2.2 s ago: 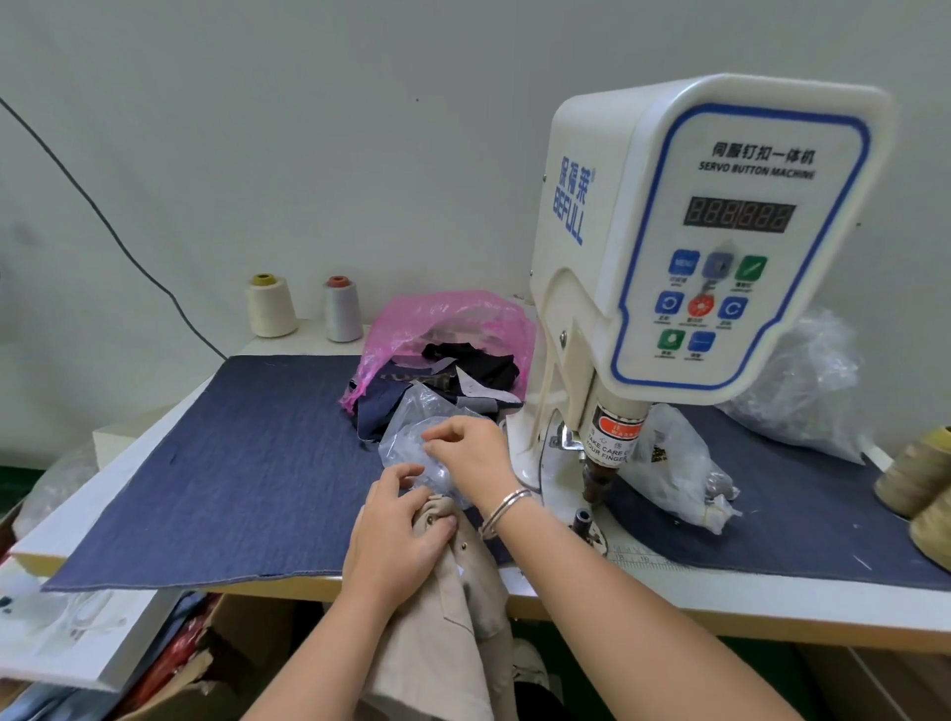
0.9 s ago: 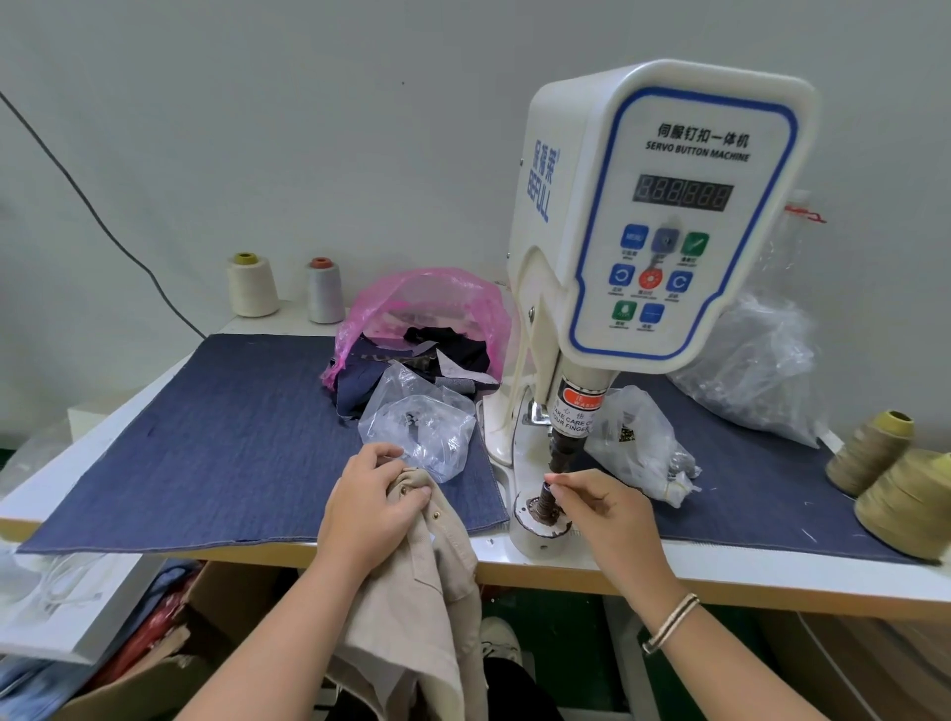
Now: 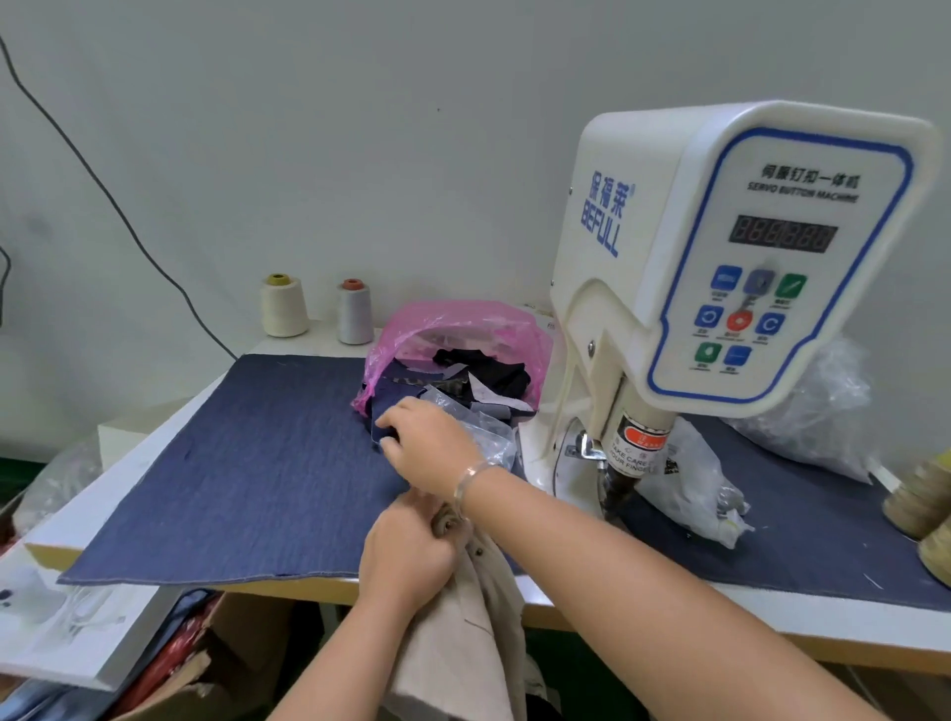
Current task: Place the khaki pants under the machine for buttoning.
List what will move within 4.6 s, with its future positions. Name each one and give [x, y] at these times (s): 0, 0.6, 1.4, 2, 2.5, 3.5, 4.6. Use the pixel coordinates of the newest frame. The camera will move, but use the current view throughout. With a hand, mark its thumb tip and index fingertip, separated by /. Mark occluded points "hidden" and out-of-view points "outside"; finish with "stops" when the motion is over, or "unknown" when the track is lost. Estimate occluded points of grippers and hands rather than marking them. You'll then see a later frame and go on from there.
khaki pants: [461, 632] [465, 622] [420, 591] [428, 598] [413, 651] [433, 664] outside
triangular navy fabric scrap: [395, 387] [405, 365] [467, 414] [444, 375] [396, 486] [450, 477] [563, 634]
left hand: [462, 514]/[451, 501] [464, 513]/[462, 515] [430, 381]/[424, 386] [359, 466]/[366, 466] [342, 493]/[389, 463] [371, 393]/[400, 421] [473, 611]/[475, 594]
right hand: [390, 434]/[382, 422] [431, 352]/[418, 375] [435, 453]/[422, 475] [449, 394]/[452, 441] [418, 437]/[381, 493] [513, 452]/[526, 478] [592, 572]/[604, 601]

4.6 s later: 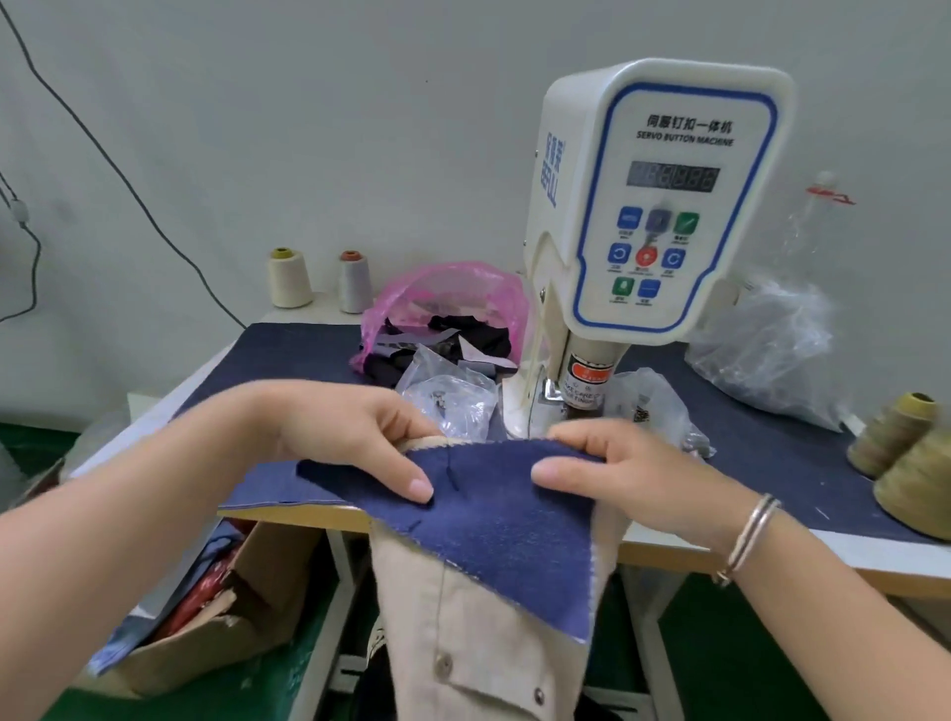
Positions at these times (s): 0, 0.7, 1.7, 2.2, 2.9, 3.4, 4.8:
khaki pants: [483, 624] [525, 611] [532, 590] [514, 584] [515, 587] [506, 579] [594, 600]
triangular navy fabric scrap: [498, 520] [556, 537] [545, 500] [530, 487] [533, 487] [522, 482] [618, 495]
left hand: [424, 503]/[435, 500] [477, 480]/[455, 492] [477, 474]/[462, 477] [467, 467]/[446, 469] [459, 456]/[457, 472] [440, 441]/[446, 452] [512, 467]/[509, 483]
right hand: [520, 470]/[532, 495] [606, 491]/[611, 524] [598, 465]/[601, 486] [576, 443]/[565, 465] [588, 448]/[588, 473] [581, 445]/[581, 471] [682, 449]/[687, 483]

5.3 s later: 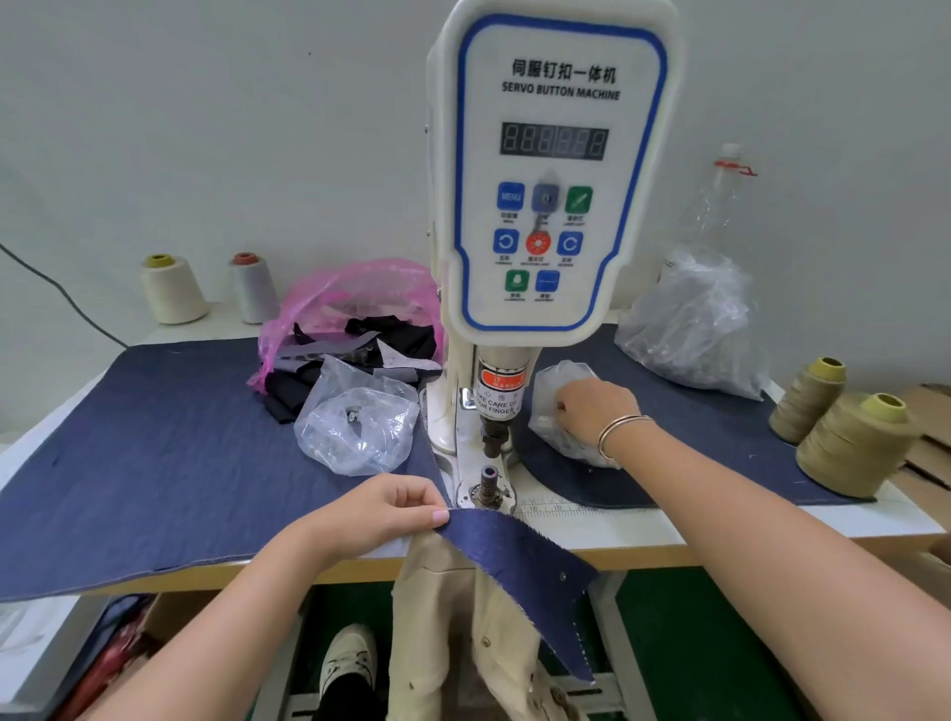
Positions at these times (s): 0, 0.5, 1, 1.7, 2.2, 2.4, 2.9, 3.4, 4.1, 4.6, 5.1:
khaki pants: [468, 632] [432, 626] [418, 636] [422, 634] [413, 625] [409, 617] [403, 595] [405, 596] [413, 634] [418, 640] [419, 646]
triangular navy fabric scrap: [528, 572] [483, 576] [476, 574] [478, 575] [466, 616] [473, 588] [465, 587] [466, 589] [468, 593] [475, 574] [474, 576]
left hand: [447, 514]/[444, 525] [447, 518]/[446, 530] [443, 518]/[444, 528] [443, 516]/[447, 527] [425, 513]/[432, 530] [441, 504]/[437, 505] [439, 509]/[456, 496] [437, 509]/[455, 495] [447, 508]/[456, 507] [445, 505]/[446, 515] [447, 502]/[447, 516]
right hand: [565, 428]/[565, 422] [567, 434]/[577, 425] [518, 454]/[519, 465] [493, 465]/[487, 467] [394, 476]/[369, 468] [353, 406]/[338, 413] [369, 403]/[362, 404] [370, 410]/[358, 405] [404, 483]/[389, 476] [492, 465]/[492, 462] [477, 463]/[485, 471]

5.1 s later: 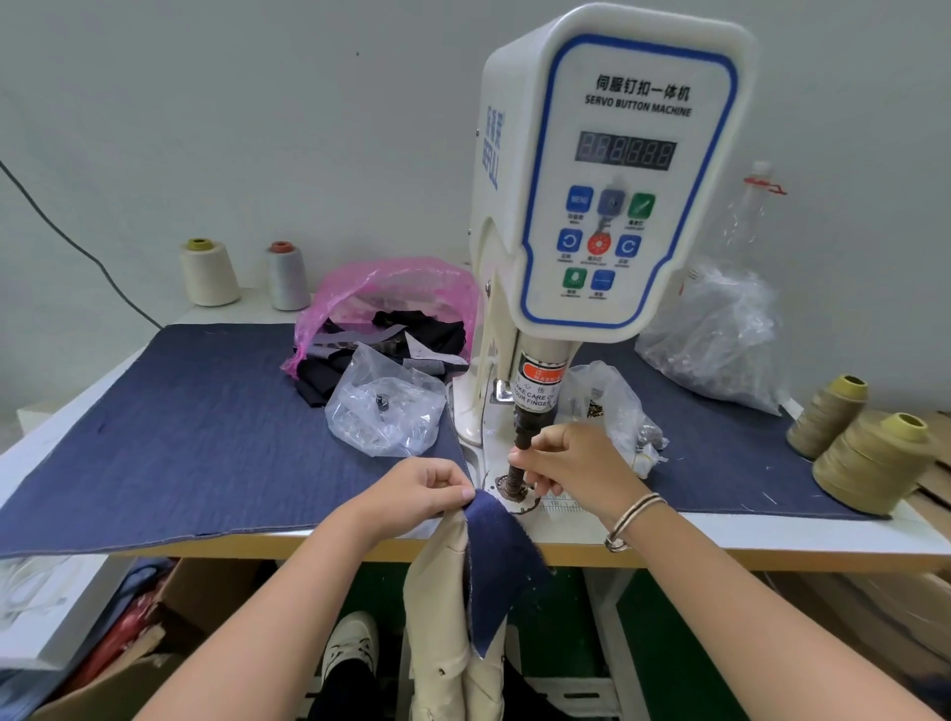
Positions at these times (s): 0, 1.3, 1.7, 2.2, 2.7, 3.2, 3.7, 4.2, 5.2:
khaki pants: [443, 624] [520, 591] [523, 595] [526, 590] [535, 607] [559, 580] [605, 555] [538, 593] [457, 582]
triangular navy fabric scrap: [498, 562] [549, 489] [563, 485] [570, 489] [602, 523] [675, 486] [728, 548] hidden hidden
left hand: [473, 491]/[474, 503] [465, 453]/[452, 472] [478, 449]/[469, 467] [480, 452]/[471, 469] [544, 459]/[539, 485] [566, 453]/[544, 482] [503, 547]/[507, 508] [550, 487]/[553, 496] [439, 457]/[430, 484]
right hand: [506, 454]/[514, 462] [557, 457]/[548, 446] [574, 450]/[577, 444] [575, 454]/[582, 449] [553, 466]/[580, 494] [653, 446]/[648, 457] [664, 396]/[631, 390] [599, 473]/[567, 444] [593, 412]/[591, 415]

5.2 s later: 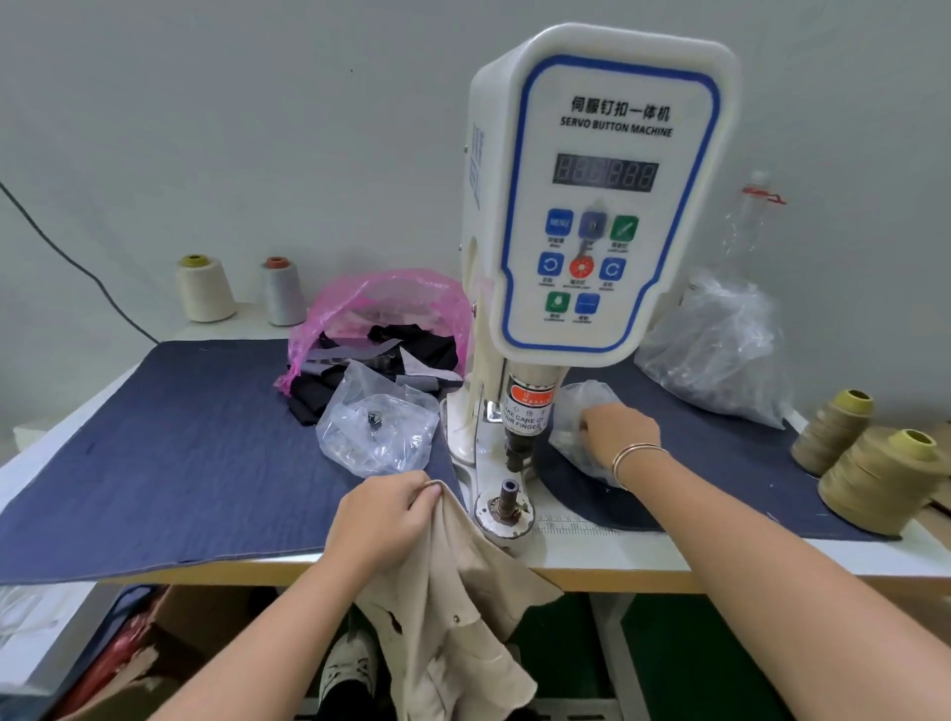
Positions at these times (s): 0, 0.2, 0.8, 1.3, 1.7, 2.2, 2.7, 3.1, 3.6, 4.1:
khaki pants: [449, 610] [445, 611] [442, 627] [445, 626] [444, 629] [447, 628] [443, 631] [433, 621] stops
left hand: [431, 478]/[422, 506] [430, 481]/[418, 508] [429, 481]/[414, 513] [429, 481]/[416, 513] [429, 481]/[417, 510] [431, 482]/[416, 515] [426, 486]/[432, 502] [420, 499]/[402, 522] [422, 500]/[408, 520] [425, 497]/[412, 523]
right hand: [591, 429]/[588, 432] [591, 428]/[589, 431] [597, 419]/[588, 427] [548, 457]/[545, 467] [514, 477]/[512, 484] [521, 484]/[505, 478] [394, 416]/[380, 427] [388, 426]/[379, 436] [379, 429]/[383, 431] [379, 424]/[378, 422]

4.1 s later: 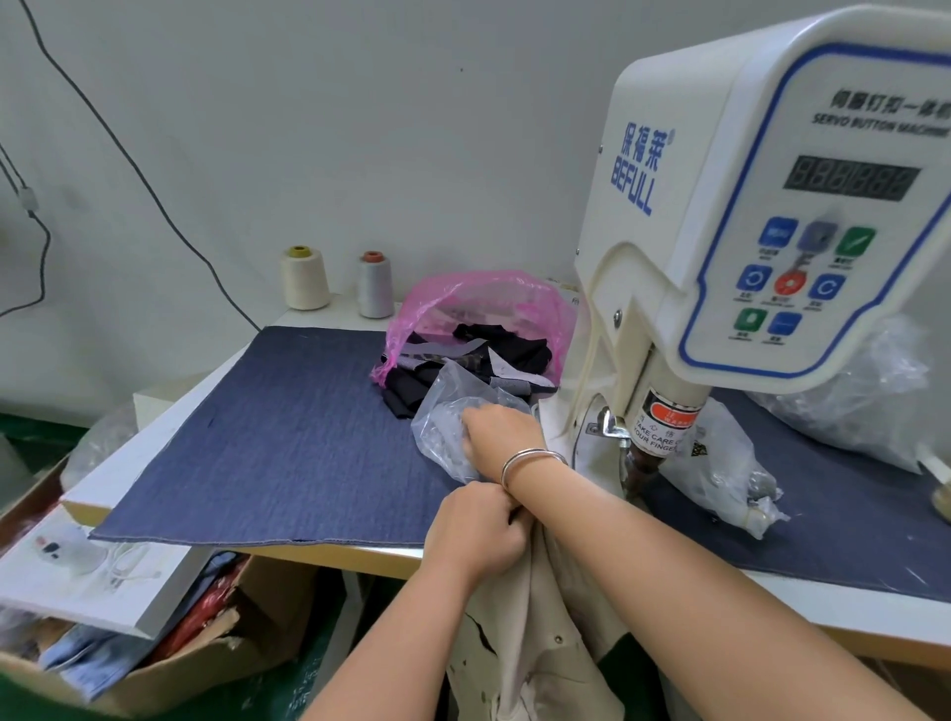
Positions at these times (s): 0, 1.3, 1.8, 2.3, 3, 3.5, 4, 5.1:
khaki pants: [528, 632] [500, 638] [501, 641] [505, 643] [501, 646] [493, 588] [493, 584] [490, 625]
navy fabric scrap: hidden hidden hidden hidden hidden hidden [426, 335] [478, 434]
small metal rivet: hidden [509, 472] [590, 536] [620, 498] hidden hidden hidden hidden
left hand: [523, 505]/[508, 529] [508, 471]/[515, 489] [509, 476]/[515, 496] [508, 477]/[511, 499] [517, 485]/[512, 501] [513, 489]/[514, 498] [512, 470]/[519, 479] [485, 479]/[493, 470]
right hand: [472, 425]/[470, 422] [512, 481]/[514, 480] [587, 536]/[585, 543] [621, 498]/[622, 502] [532, 525]/[516, 520] [432, 357]/[426, 356] [433, 324]/[431, 345] [462, 348]/[444, 360]

